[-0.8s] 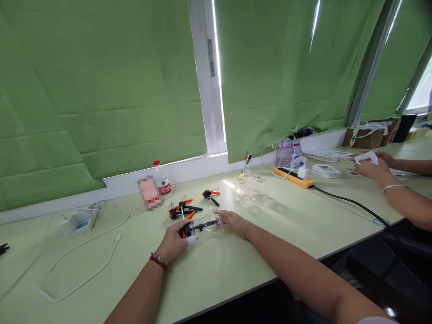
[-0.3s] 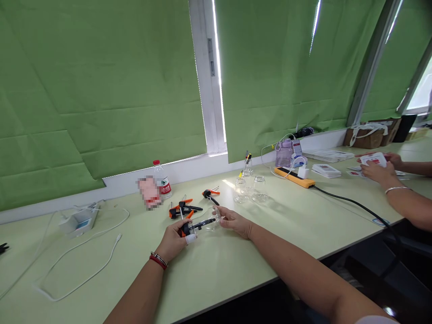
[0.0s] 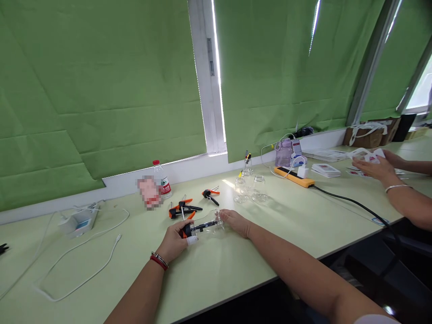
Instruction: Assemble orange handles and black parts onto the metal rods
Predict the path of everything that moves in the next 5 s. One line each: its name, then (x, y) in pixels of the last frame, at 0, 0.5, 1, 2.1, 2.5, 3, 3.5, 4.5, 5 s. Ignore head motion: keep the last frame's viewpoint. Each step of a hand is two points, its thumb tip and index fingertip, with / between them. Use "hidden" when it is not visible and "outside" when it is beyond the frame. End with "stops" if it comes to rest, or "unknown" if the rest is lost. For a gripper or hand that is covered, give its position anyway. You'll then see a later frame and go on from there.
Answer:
right hand: (219, 211)/(214, 219) (219, 218)/(212, 209) (219, 223)/(213, 205) (220, 217)/(212, 210) (218, 216)/(212, 210) (218, 218)/(212, 210) (218, 226)/(213, 207) (219, 216)/(212, 206) (217, 219)/(212, 207)

